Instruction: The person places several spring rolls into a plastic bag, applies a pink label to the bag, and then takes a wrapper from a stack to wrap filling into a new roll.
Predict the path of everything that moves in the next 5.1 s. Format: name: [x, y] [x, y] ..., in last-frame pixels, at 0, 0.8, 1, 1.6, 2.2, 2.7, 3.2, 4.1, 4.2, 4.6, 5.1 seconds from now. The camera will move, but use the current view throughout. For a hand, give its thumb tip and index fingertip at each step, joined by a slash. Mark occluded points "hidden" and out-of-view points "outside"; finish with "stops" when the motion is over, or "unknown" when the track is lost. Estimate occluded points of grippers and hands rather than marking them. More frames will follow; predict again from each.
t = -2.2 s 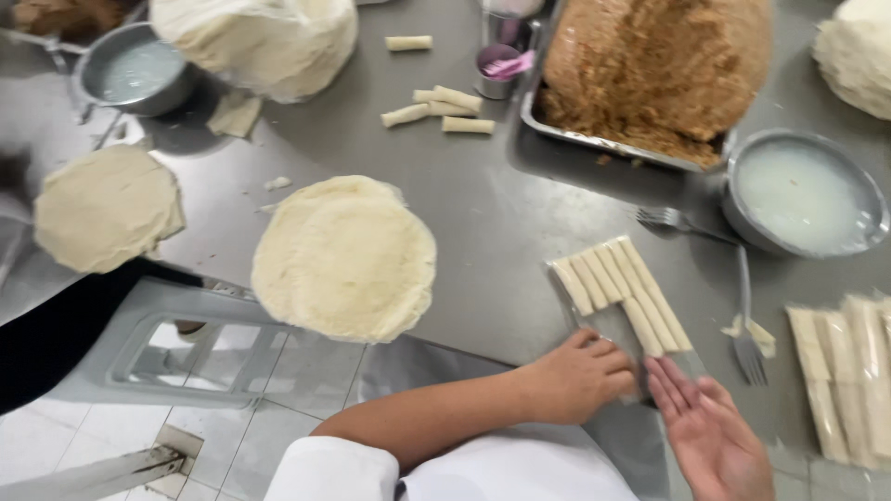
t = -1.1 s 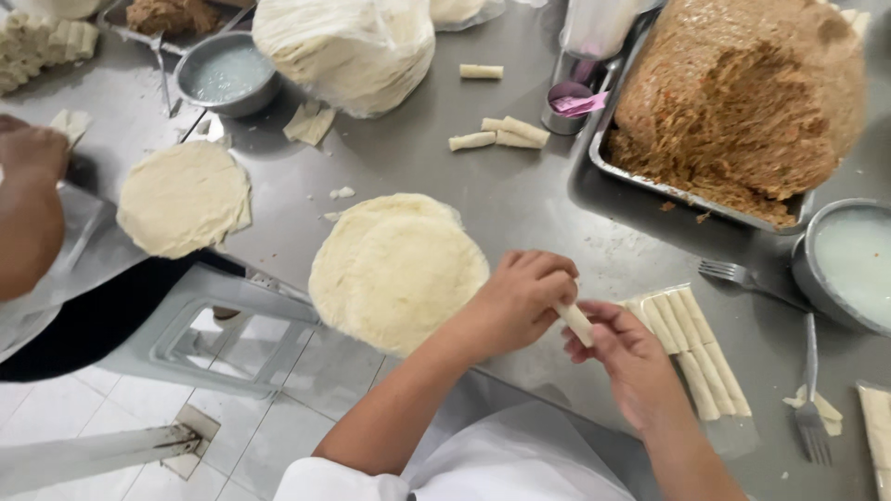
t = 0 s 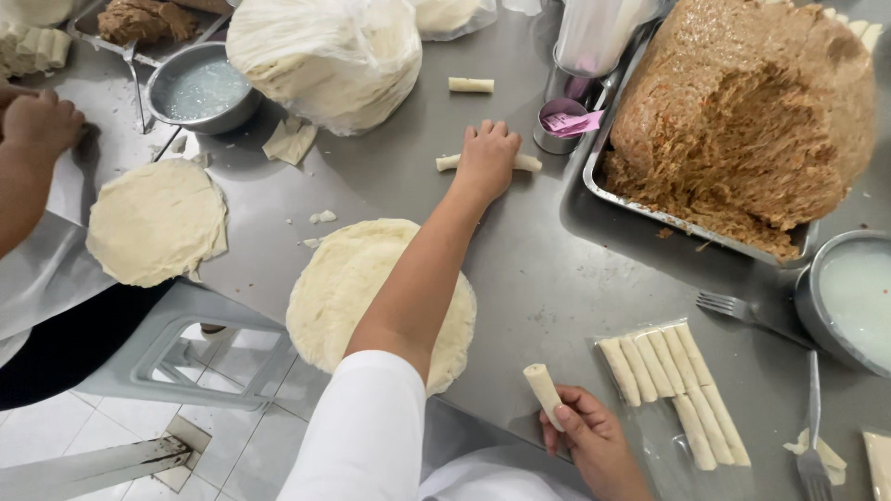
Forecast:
spring roll: [544, 394] [532, 378] [528, 381] [520, 419] [523, 383] [520, 395] [513, 356] [525, 392] stops
spring roll: hidden [516, 410] [520, 408] [518, 407] [517, 405] [514, 398] [504, 365] [514, 395] stops
spring roll: [451, 163] [451, 163] [451, 163] [451, 163] [451, 163] [451, 163] [468, 153] [552, 358] [553, 357] [537, 341] [533, 345]
left hand: [497, 161]/[514, 156] [503, 410]/[509, 393] [509, 408]/[506, 391] [517, 438]/[532, 375] [502, 403]/[508, 386] [503, 400]/[520, 367] [472, 169]/[473, 134] [533, 371]/[540, 344] [532, 371]/[541, 349] [517, 334]/[528, 334] [514, 364]/[528, 337]
right hand: [561, 416]/[544, 406] [549, 404]/[551, 368] [546, 405]/[542, 379] [538, 438]/[541, 384] [542, 402]/[536, 378] [517, 410]/[531, 384] [520, 384]/[527, 361] [557, 387]/[562, 364] [562, 388]/[570, 361] [562, 372]/[554, 355] [556, 374]/[552, 361]

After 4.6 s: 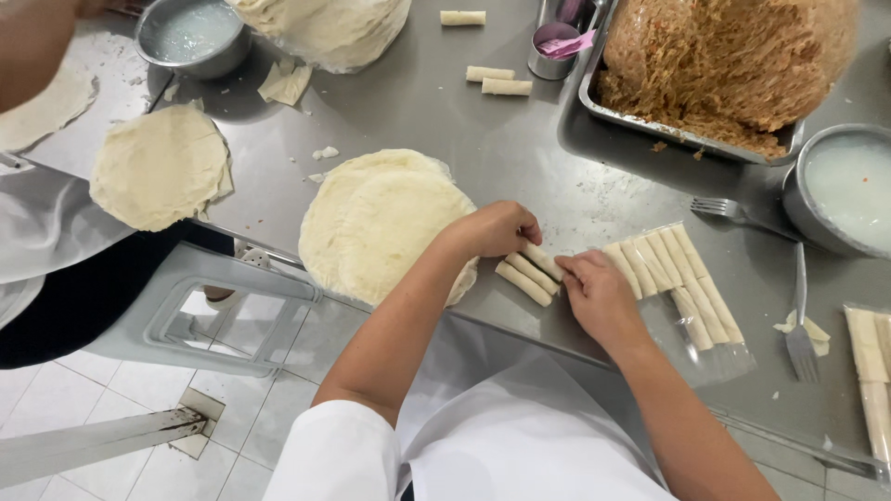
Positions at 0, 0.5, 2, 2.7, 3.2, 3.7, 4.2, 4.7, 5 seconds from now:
clear plastic bag of spring rolls: [678, 294] [678, 294] [667, 295] [666, 289] [658, 290] [646, 305] [644, 304] [644, 311] [643, 302]
spring roll: [532, 273] [538, 275] [773, 401] [693, 344] [689, 337] [631, 335] [629, 328] [629, 328] [632, 315]
spring roll: [523, 284] [529, 288] [753, 401] [674, 345] [669, 338] [613, 332] [611, 325] [613, 319] [615, 307]
spring roll: [542, 260] [539, 263] [753, 385] [685, 339] [690, 334] [637, 339] [637, 330] [639, 334] [640, 322]
left hand: [523, 253]/[534, 253] [523, 278]/[534, 254] [682, 380]/[716, 353] [691, 391]/[711, 379] [668, 392]/[713, 384] [597, 384]/[625, 377] [592, 381]/[631, 383] [620, 396]/[629, 346] [604, 366]/[642, 340]
right hand: [568, 285]/[559, 271] [562, 286]/[558, 274] [730, 410]/[765, 393] [682, 384]/[703, 359] [668, 363]/[752, 337] [612, 379]/[658, 332] [623, 373]/[667, 329] [644, 401]/[639, 384] [641, 374]/[637, 374]

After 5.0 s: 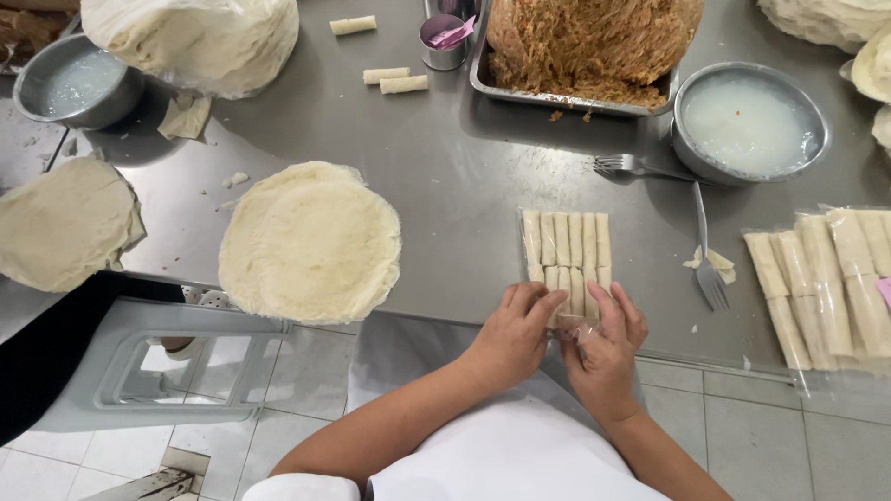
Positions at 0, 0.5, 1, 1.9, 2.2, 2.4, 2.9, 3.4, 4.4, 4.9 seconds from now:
clear plastic bag of spring rolls: [567, 267] [571, 274] [571, 274] [571, 274] [571, 274] [571, 274] [570, 271] [580, 270] [589, 284] [655, 363]
spring roll: [551, 281] [552, 298] [552, 298] [552, 298] [552, 298] [552, 294] [551, 282] [571, 293] [581, 316] hidden
spring roll: [536, 277] [537, 301] [537, 301] [537, 301] [537, 301] [536, 296] [535, 281] [555, 294] [565, 319] hidden
spring roll: [564, 287] [566, 297] [566, 297] [566, 297] [566, 297] [566, 294] [565, 286] [586, 293] [599, 317] hidden
pink label: hidden hidden [461, 27] [469, 28] [525, 237] [550, 318] [663, 391] [623, 337] [595, 289] [642, 371]
left hand: [536, 336]/[563, 303] [501, 208]/[500, 181] [438, 52]/[459, 22] [439, 54]/[445, 42] [529, 208]/[518, 217] [566, 291]/[550, 303] [548, 347]/[559, 337] [598, 354]/[597, 367] [606, 408]/[609, 414] [518, 314]/[531, 313]
right hand: [571, 336]/[567, 337] [670, 329]/[663, 328] [645, 311]/[651, 308] [658, 312]/[658, 301] [675, 265]/[643, 256] [555, 291]/[549, 291] [686, 398]/[683, 404] [633, 346]/[625, 340] [617, 362]/[610, 359] [713, 330]/[702, 332]

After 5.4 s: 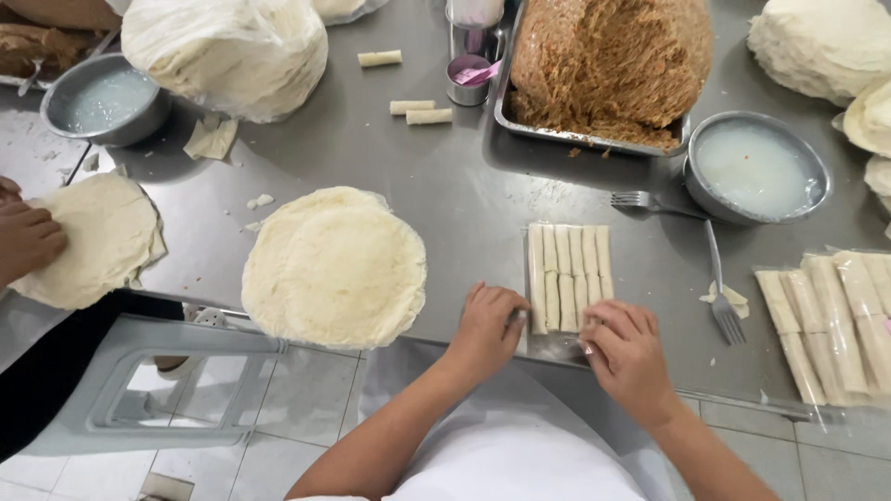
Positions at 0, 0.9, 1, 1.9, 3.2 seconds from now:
left hand: [519, 325]/[530, 321] [541, 361]/[553, 320] [545, 353]/[551, 316] [555, 345]/[562, 297] [527, 355]/[547, 349]
right hand: [588, 345]/[587, 352] [554, 333]/[555, 336] [553, 334]/[556, 337] [582, 339]/[581, 334] [588, 382]/[551, 386]

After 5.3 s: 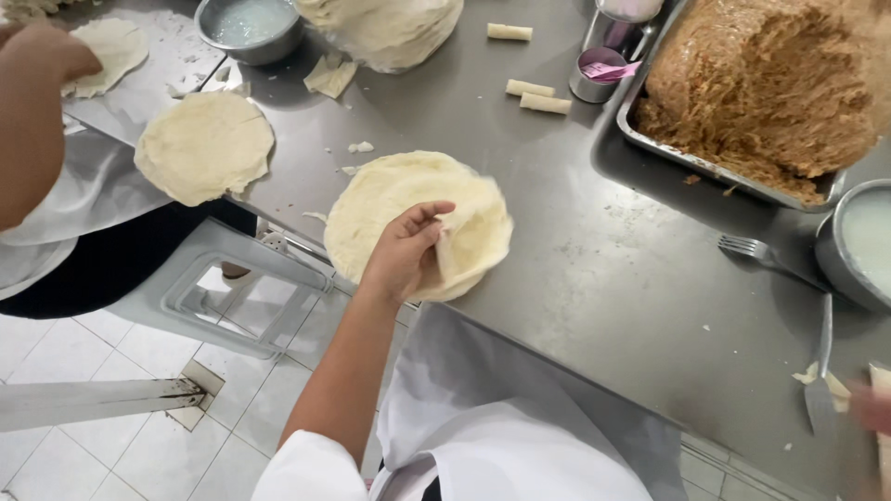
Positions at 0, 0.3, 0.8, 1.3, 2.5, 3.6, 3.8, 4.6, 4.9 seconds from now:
thin round wrapper: [443, 234] [452, 246] [410, 231] [407, 214] [567, 273] [567, 276] [568, 269] [565, 276] [573, 285]
metal fork: [770, 259] [770, 259] [770, 259] [770, 259] [751, 260] [757, 112] [746, 146] [613, 316] [767, 241]
left hand: [445, 239]/[453, 219] [471, 256]/[463, 229] [371, 205]/[377, 195] [378, 168]/[379, 169] [585, 312]/[580, 311] [585, 320]/[581, 317] [581, 312]/[585, 296] [542, 330]/[572, 295] [598, 257]/[602, 230]
right hand: [814, 401]/[793, 364] [496, 258]/[505, 228] [462, 250]/[492, 192] [432, 283]/[433, 250] [767, 285]/[769, 267] [754, 136]/[754, 129] [752, 176]/[747, 175] [652, 326]/[647, 332] [791, 278]/[773, 266]

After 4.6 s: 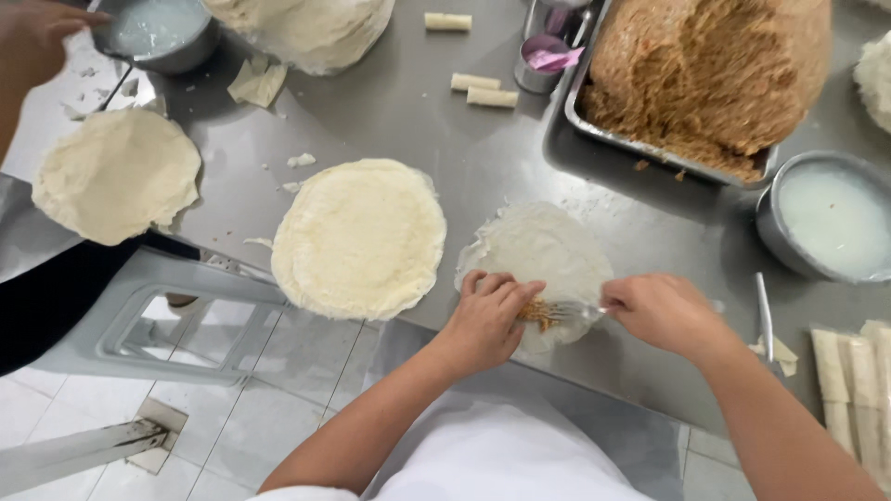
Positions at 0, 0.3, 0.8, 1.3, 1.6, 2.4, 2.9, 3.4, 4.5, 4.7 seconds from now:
thin round wrapper: [535, 276] [543, 284] [543, 284] [535, 276] [533, 278] [536, 276] [537, 265] [525, 263] [561, 296] [562, 299]
metal fork: [585, 310] [723, 219] [618, 214] [727, 214] stops
left hand: [517, 331]/[543, 294] [565, 251]/[566, 222] [586, 199]/[595, 191] [537, 320]/[533, 313] [532, 363]/[544, 317] [537, 315]/[532, 304] [542, 298]/[555, 290] [495, 296]/[501, 290] [556, 357]/[556, 337] [568, 364]/[561, 340]
right hand: [622, 315]/[618, 320] [746, 253]/[728, 241] [645, 239]/[633, 232] [648, 290]/[642, 285] [560, 346]/[562, 347] [552, 322]/[552, 315] [587, 301]/[595, 285] [547, 296]/[546, 291] [570, 302]/[573, 259] [571, 294]/[574, 252]

